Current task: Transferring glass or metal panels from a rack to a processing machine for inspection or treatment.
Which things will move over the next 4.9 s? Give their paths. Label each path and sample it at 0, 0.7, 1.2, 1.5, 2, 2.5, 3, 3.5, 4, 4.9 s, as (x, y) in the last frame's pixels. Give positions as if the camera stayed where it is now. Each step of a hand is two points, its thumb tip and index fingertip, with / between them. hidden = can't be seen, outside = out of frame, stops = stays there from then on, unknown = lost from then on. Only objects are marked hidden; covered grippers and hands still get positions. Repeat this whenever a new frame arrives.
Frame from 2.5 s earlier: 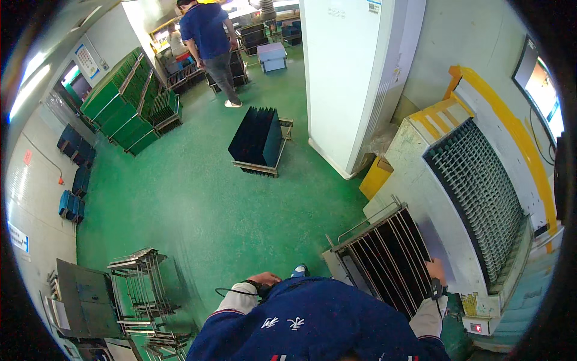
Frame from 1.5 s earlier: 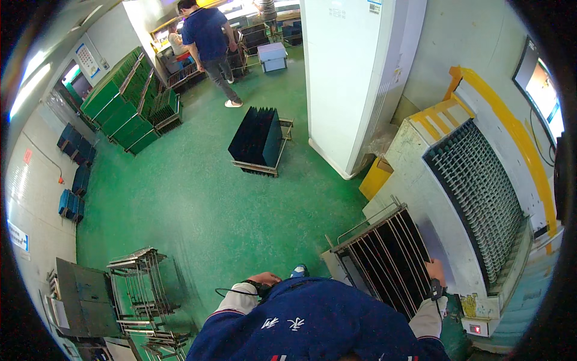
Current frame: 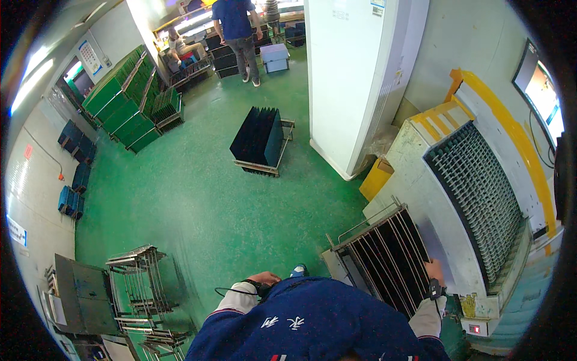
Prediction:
dark glossy copper-edged panel: (413, 247) (413, 247) (413, 247) (413, 247) (413, 247) (413, 251) (466, 232) (496, 207) (496, 181) (496, 181)
right hand: (424, 262)/(427, 261) (424, 262)/(427, 261) (425, 262)/(428, 262) (425, 262)/(428, 261) (424, 261)/(426, 260) (425, 264)/(428, 261) (488, 255)/(492, 253) (505, 245)/(502, 243) (491, 216)/(486, 217) (485, 201)/(489, 197)

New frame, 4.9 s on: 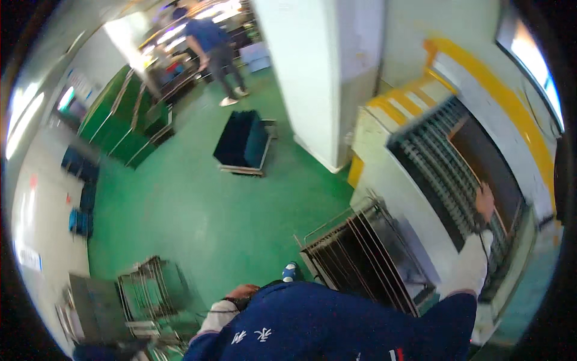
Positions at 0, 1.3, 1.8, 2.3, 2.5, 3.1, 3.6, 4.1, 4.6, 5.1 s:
dark glossy copper-edged panel: (383, 257) (383, 257) (383, 257) (383, 257) (383, 257) (384, 250) (408, 250) (491, 204) (476, 200) (481, 194)
left hand: (257, 293)/(260, 289) (259, 285)/(262, 283) (257, 285)/(259, 283) (258, 283)/(259, 284) (259, 283)/(260, 283) (258, 285)/(260, 283) (260, 282)/(262, 281) stops
right hand: (479, 188)/(483, 181) (400, 269)/(402, 269) (409, 260)/(412, 269) (406, 263)/(410, 266) (404, 265)/(407, 270) (406, 261)/(409, 263) (469, 265)/(469, 264) (499, 274)/(499, 270) (479, 241)/(478, 239) (470, 223)/(471, 219)

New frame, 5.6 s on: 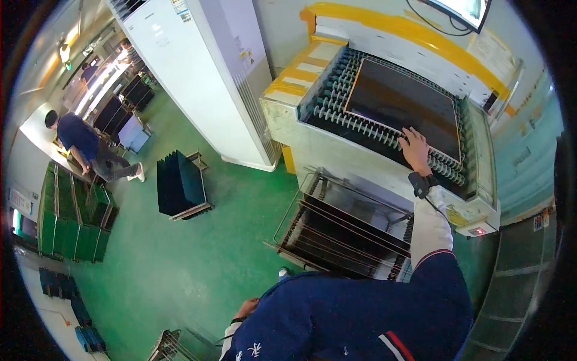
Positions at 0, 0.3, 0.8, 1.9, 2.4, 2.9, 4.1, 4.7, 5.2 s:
dark glossy copper-edged panel: (355, 226) (355, 226) (355, 226) (355, 226) (355, 226) (355, 226) (355, 226) (366, 205) (393, 116)
right hand: (404, 141)/(407, 130) (405, 136)/(407, 126) (389, 173)/(390, 166) (369, 217)/(375, 217) (367, 219)/(374, 218) (369, 217)/(377, 215) (370, 224)/(375, 221) (423, 203)/(426, 187) (438, 182)/(441, 170)

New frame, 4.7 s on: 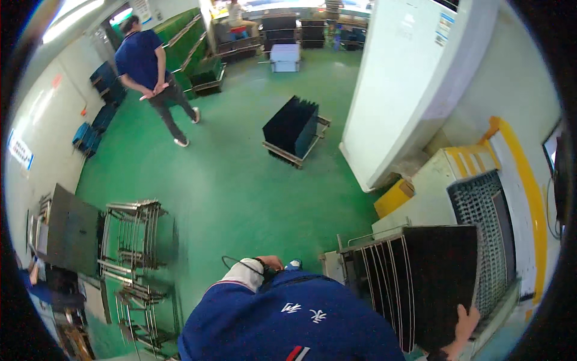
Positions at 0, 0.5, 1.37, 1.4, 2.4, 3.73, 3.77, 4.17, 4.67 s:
dark glossy copper-edged panel: (439, 280) (493, 244) (494, 251) (495, 250) (498, 240) stops
right hand: (460, 311)/(468, 303) (472, 309)/(478, 303) (474, 277)/(468, 275) (473, 277)/(467, 275) (475, 265)/(484, 262) (412, 294)/(409, 298) stops

